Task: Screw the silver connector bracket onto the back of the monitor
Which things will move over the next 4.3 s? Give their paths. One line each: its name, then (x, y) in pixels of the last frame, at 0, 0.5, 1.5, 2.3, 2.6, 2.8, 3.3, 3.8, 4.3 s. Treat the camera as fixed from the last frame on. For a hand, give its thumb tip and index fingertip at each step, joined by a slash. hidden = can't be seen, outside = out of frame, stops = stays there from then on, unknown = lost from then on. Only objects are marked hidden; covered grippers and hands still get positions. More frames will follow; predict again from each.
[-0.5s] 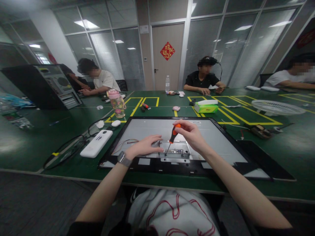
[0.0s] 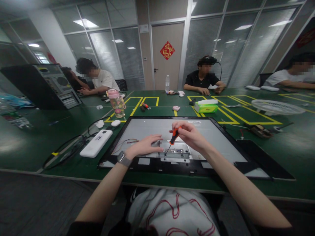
left hand: (164, 150)/(163, 139) (164, 150)/(163, 139) (156, 140)/(157, 141) (157, 142)/(158, 141) (158, 142)/(159, 142) (158, 142)/(159, 142) (159, 142)/(161, 142) (157, 142)/(167, 141) (158, 145)/(168, 139)
right hand: (178, 129)/(176, 128) (179, 129)/(175, 128) (179, 129)/(172, 124) (179, 126)/(172, 123) (178, 128)/(172, 124) (178, 129)/(173, 124) (177, 128)/(175, 125) (179, 124)/(173, 122) (179, 128)/(176, 127)

